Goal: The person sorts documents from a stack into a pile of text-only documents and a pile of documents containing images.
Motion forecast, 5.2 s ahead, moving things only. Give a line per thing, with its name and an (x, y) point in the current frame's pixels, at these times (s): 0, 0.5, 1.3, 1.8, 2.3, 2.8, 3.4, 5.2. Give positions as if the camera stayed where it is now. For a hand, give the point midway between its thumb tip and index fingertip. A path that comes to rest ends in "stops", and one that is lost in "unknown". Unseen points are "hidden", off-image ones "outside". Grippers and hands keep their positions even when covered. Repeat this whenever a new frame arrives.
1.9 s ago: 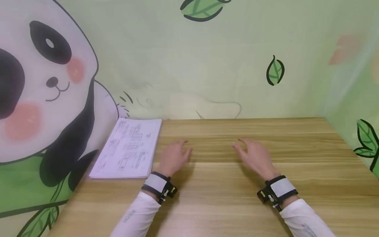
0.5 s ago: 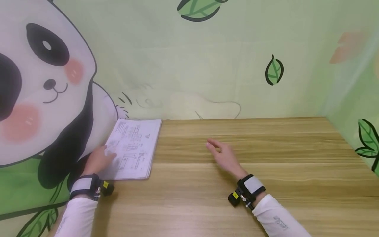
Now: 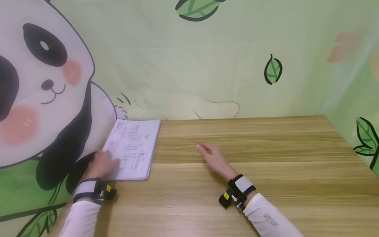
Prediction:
technical drawing document: (129, 149) (133, 149) (141, 146) (144, 146) (151, 138) (167, 133) (199, 129) (270, 142)
left hand: (119, 154) (123, 152) (131, 151) (133, 151) (130, 146) (148, 140) (174, 134) (241, 155)
right hand: (195, 143) (185, 146) (158, 152) (159, 153) (171, 150) (189, 144) (218, 132) unknown

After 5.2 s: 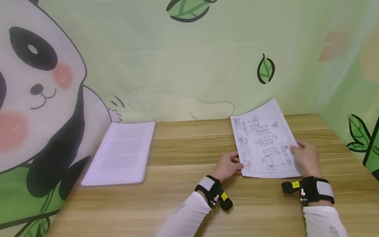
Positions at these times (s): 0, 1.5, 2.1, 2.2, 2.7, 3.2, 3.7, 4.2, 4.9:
text-only document: (122, 152) (122, 152) (122, 152) (122, 152) (122, 152) (122, 152) (122, 152) (124, 152) (137, 149)
left hand: (236, 155) (207, 143) (177, 143) (170, 143) (142, 143) (125, 149) (114, 154) (115, 157) (124, 156)

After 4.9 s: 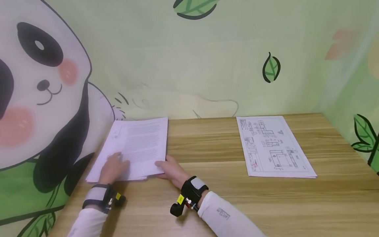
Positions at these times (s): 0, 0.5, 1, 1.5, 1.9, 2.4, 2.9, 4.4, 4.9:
text-only document: (142, 147) (147, 144) (161, 128) (192, 130) (203, 139) (203, 148) stops
left hand: (128, 154) (132, 152) (137, 137) (166, 135) (178, 144) (179, 152) (177, 154) (127, 143) (120, 151)
right hand: (156, 157) (166, 155) (181, 143) (209, 137) (220, 142) (220, 149) (219, 153) (174, 142) (163, 150)

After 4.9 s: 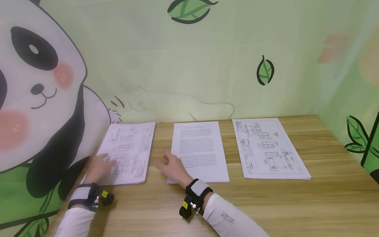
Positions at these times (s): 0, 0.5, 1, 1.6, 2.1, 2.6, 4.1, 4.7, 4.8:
technical drawing document: (123, 151) (127, 152) (132, 150) (139, 137) (156, 127) (183, 123) (261, 140) (265, 145) (266, 145)
left hand: (115, 154) (118, 156) (124, 156) (121, 145) (136, 137) (162, 133) (231, 153) (238, 157) (238, 157)
right hand: (159, 153) (151, 156) (154, 155) (166, 147) (183, 139) (208, 130) (277, 142) (283, 146) (283, 146)

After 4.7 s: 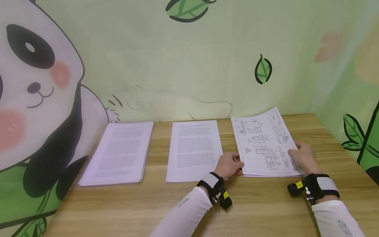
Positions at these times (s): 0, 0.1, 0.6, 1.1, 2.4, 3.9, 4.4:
text-only document: (120, 152) (120, 152) (120, 152) (120, 152) (120, 152) (123, 152) (136, 150)
left hand: (236, 155) (237, 156) (238, 157) (231, 150) (148, 140) (113, 161) (121, 161)
right hand: (281, 144) (281, 145) (279, 144) (270, 141) (202, 135) (150, 159) (153, 158)

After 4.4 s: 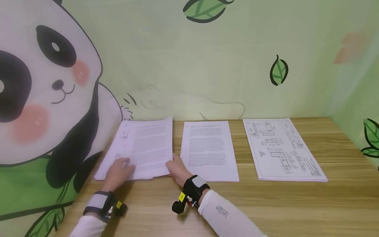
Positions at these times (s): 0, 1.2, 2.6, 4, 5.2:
text-only document: (148, 148) (186, 123) (207, 150) stops
technical drawing document: (117, 144) (117, 144) (117, 144) (117, 144) (138, 149)
left hand: (133, 158) (161, 135) (181, 155) (141, 139) (124, 154)
right hand: (164, 156) (208, 136) (224, 155) (188, 136) (160, 155)

